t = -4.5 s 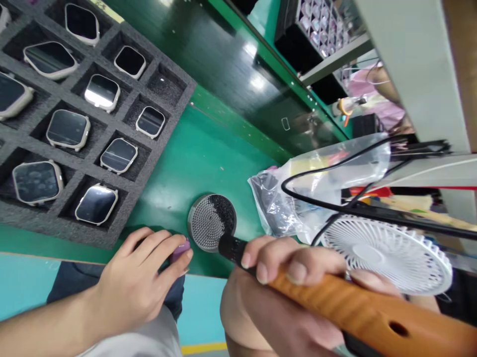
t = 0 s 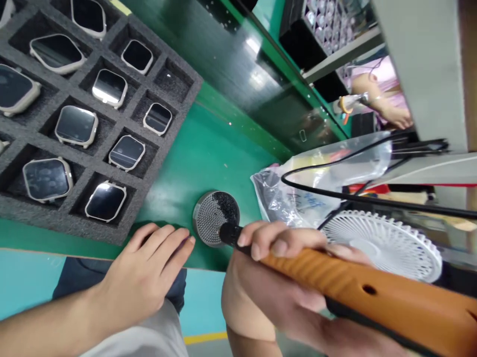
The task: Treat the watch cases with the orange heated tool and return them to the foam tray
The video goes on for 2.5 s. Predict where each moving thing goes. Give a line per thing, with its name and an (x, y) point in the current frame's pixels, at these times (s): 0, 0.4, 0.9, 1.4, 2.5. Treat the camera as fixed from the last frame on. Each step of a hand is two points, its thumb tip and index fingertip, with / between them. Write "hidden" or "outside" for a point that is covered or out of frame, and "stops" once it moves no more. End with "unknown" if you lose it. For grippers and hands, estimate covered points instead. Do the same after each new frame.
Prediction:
orange electric screwdriver tool: (354, 288) (352, 273) (346, 270) (298, 285) (359, 344)
left hand: (173, 261)/(194, 242) (179, 256)/(193, 243) (185, 257)/(193, 242) (177, 263)/(195, 247) (183, 258)/(194, 249)
right hand: (407, 346)/(334, 253) (388, 314)/(321, 238) (392, 322)/(320, 241) (329, 318)/(325, 273) outside/(310, 289)

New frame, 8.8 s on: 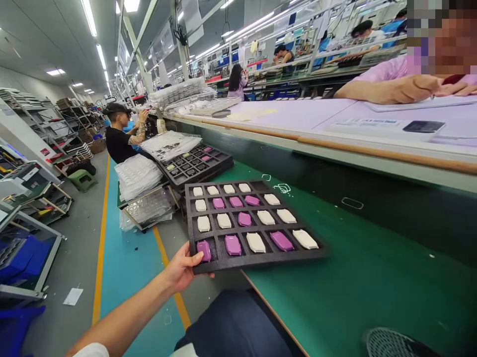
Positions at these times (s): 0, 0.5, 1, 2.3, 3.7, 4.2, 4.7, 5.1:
orange electric screwdriver tool: hidden hidden outside (359, 269) (340, 267) (350, 263) (352, 269) (353, 277)
black foam tray of white and purple watch cases: (246, 222) (247, 229) (251, 209) (271, 212) stops
round perforated screw dish: (399, 346) (399, 346) (399, 346) outside outside outside outside outside
left hand: (200, 245)/(206, 242) (196, 211)/(197, 213) (222, 189)/(215, 189) (365, 313)/(353, 290) (355, 316)/(338, 289) (367, 312)/(348, 291) (360, 309)/(349, 291) (356, 312)/(344, 293)

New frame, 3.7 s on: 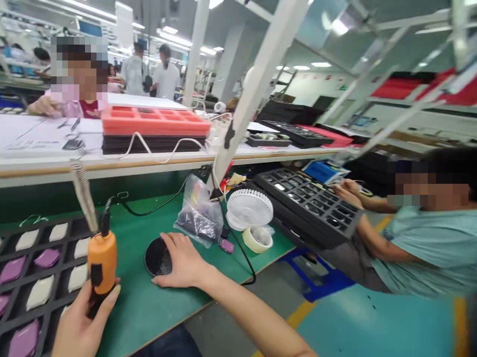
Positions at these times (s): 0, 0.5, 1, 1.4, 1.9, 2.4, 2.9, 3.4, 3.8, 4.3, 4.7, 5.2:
orange electric screwdriver tool: (101, 266) (102, 259) (105, 261) (110, 263) (114, 266) (115, 270) (116, 270) (118, 270) (117, 271) (117, 272) (122, 265) (123, 265)
right hand: (160, 264)/(161, 241) (158, 267)/(160, 242) (156, 268)/(156, 244) (159, 263)/(158, 241) (157, 275)/(154, 245) (160, 285)/(153, 252) (161, 286)/(152, 254) (168, 276)/(162, 245) (170, 284)/(162, 252) (159, 281)/(150, 253) (170, 275)/(158, 249) (178, 285)/(161, 259)

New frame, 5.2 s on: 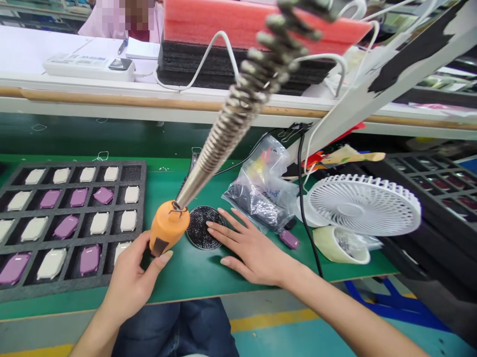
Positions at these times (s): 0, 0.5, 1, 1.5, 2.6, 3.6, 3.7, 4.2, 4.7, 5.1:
orange electric screwdriver tool: (168, 228) (172, 225) (173, 217) (169, 217) (166, 220) (162, 219) (163, 217) (163, 220) (166, 219) (165, 215)
right hand: (224, 265)/(208, 232) (208, 264)/(191, 231) (214, 266)/(201, 232) (217, 263)/(203, 232) (220, 262)/(207, 234) (206, 258)/(195, 229) (208, 262)/(195, 232) (214, 272)/(197, 240) (224, 271)/(207, 240) (213, 273)/(200, 243)

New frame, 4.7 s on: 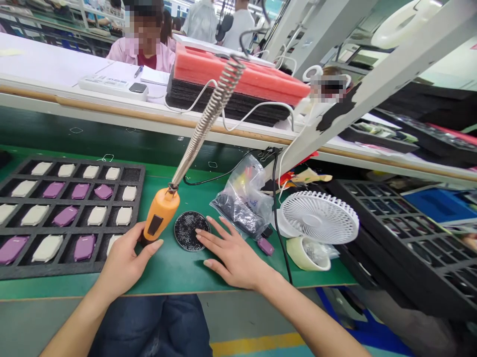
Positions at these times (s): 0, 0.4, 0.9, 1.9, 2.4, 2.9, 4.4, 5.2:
right hand: (207, 266)/(195, 236) (197, 267)/(188, 239) (207, 265)/(198, 239) (185, 248)/(185, 218) (192, 241)/(196, 218) (195, 238)/(200, 215) (191, 240)/(193, 216) (189, 241)/(190, 217)

